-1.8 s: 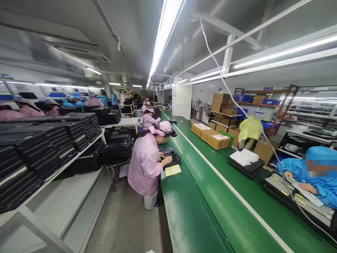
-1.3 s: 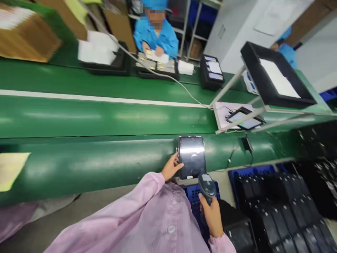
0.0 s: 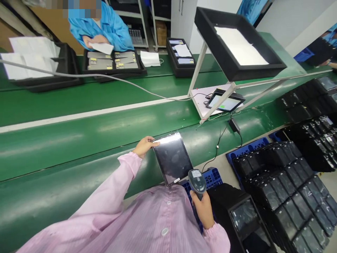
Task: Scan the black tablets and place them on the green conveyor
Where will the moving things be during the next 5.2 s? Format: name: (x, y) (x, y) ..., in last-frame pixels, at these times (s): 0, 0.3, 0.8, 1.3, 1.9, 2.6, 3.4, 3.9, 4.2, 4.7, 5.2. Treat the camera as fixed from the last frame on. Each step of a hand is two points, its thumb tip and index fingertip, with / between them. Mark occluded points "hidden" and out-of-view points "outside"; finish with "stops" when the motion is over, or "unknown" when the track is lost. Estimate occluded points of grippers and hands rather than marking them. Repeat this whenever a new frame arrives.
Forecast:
handheld barcode scanner: (197, 183) (201, 170) (221, 155) (207, 176) (189, 187) (197, 169) (216, 149) (187, 183) (185, 186) (195, 174) (203, 165)
black tablet in plastic film: (173, 158) (175, 158) (202, 143) (197, 141) (197, 141) (197, 141) hidden hidden hidden hidden hidden
black tablet in plastic film: hidden hidden (175, 159) (175, 159) (175, 159) (173, 157) (198, 141) stops
black tablet in plastic film: hidden hidden hidden hidden hidden hidden (175, 155) (175, 155) (175, 155) (173, 155) (181, 153)
left hand: (162, 143)/(154, 139) (165, 140)/(160, 135) (199, 131)/(198, 127) (192, 129)/(195, 126) (160, 143)/(158, 137) (162, 144)/(158, 140) (194, 131)/(191, 129) (161, 144)/(156, 138) (162, 143)/(159, 137) (162, 142)/(159, 137) (171, 140)/(167, 134)
right hand: (191, 188)/(192, 189) (195, 173)/(194, 170) (217, 153)/(217, 155) (204, 182)/(203, 184) (186, 196)/(187, 191) (190, 172)/(190, 170) (212, 150)/(212, 151) (185, 192)/(185, 187) (182, 195)/(183, 190) (188, 180)/(189, 178) (198, 167)/(197, 167)

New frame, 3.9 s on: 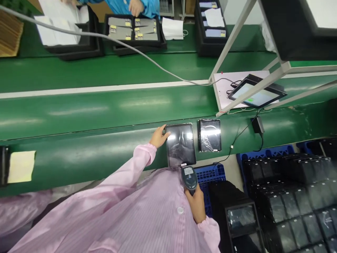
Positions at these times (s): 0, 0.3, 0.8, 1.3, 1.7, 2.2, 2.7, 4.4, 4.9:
handheld barcode scanner: (189, 179) (186, 181) (199, 172) (211, 165) (229, 151) (195, 175) (189, 176) hidden (183, 174)
black tablet in plastic film: (181, 145) (181, 145) (180, 145) (189, 146) (212, 137) (212, 136) (212, 136) hidden hidden
left hand: (169, 132)/(166, 125) (171, 131)/(168, 124) (171, 131)/(169, 124) (181, 130)/(178, 123) (207, 124)/(205, 119) (171, 133)/(167, 125) (173, 134)/(169, 125) (196, 122)/(193, 115) (171, 144)/(168, 139)
right hand: (185, 188)/(187, 182) (182, 189)/(184, 184) (191, 176)/(193, 174) (204, 166)/(203, 165) (225, 151)/(225, 152) (192, 183)/(194, 179) (184, 183)/(187, 180) unknown

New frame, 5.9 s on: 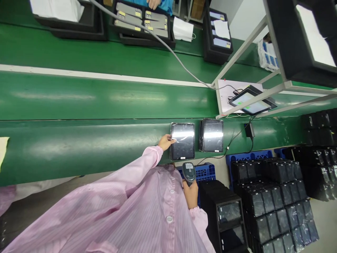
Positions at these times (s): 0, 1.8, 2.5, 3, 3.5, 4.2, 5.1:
handheld barcode scanner: (189, 173) hidden (184, 168) (194, 161) (195, 151) (217, 160) (185, 166)
black tablet in plastic film: (183, 141) (213, 135) (214, 136) (214, 136) (214, 136) hidden hidden
black tablet in plastic film: hidden (181, 139) (181, 139) (181, 139) (182, 142) (216, 134) (216, 134)
left hand: (176, 141)/(172, 137) (202, 140)/(202, 135) (173, 148)/(171, 150) (173, 152)/(171, 148) (173, 151)/(172, 148) (177, 147)/(177, 142) (173, 151)/(171, 150)

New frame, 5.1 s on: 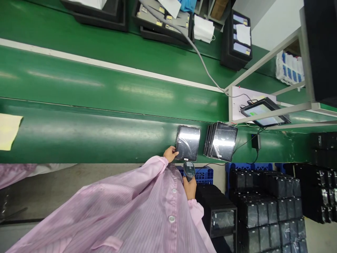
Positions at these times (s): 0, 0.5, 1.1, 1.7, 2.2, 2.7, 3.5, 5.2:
handheld barcode scanner: (189, 170) (190, 171) (190, 174) (195, 168) (199, 153) (238, 152) (188, 169) (190, 153)
black tablet in plastic film: (188, 143) (188, 143) (188, 143) (188, 143) (189, 144) (225, 142) stops
left hand: (178, 153)/(176, 151) (178, 153)/(176, 150) (178, 153)/(176, 150) (177, 152)/(176, 149) (178, 156)/(178, 146) (213, 155)/(214, 145) (174, 151)/(175, 150) (175, 147)/(175, 143)
right hand: (185, 176)/(186, 174) (186, 177)/(186, 175) (186, 179)/(187, 179) (190, 171)/(191, 170) (194, 157)/(195, 154) (234, 156)/(234, 154) (185, 174)/(186, 173) (188, 158)/(189, 153)

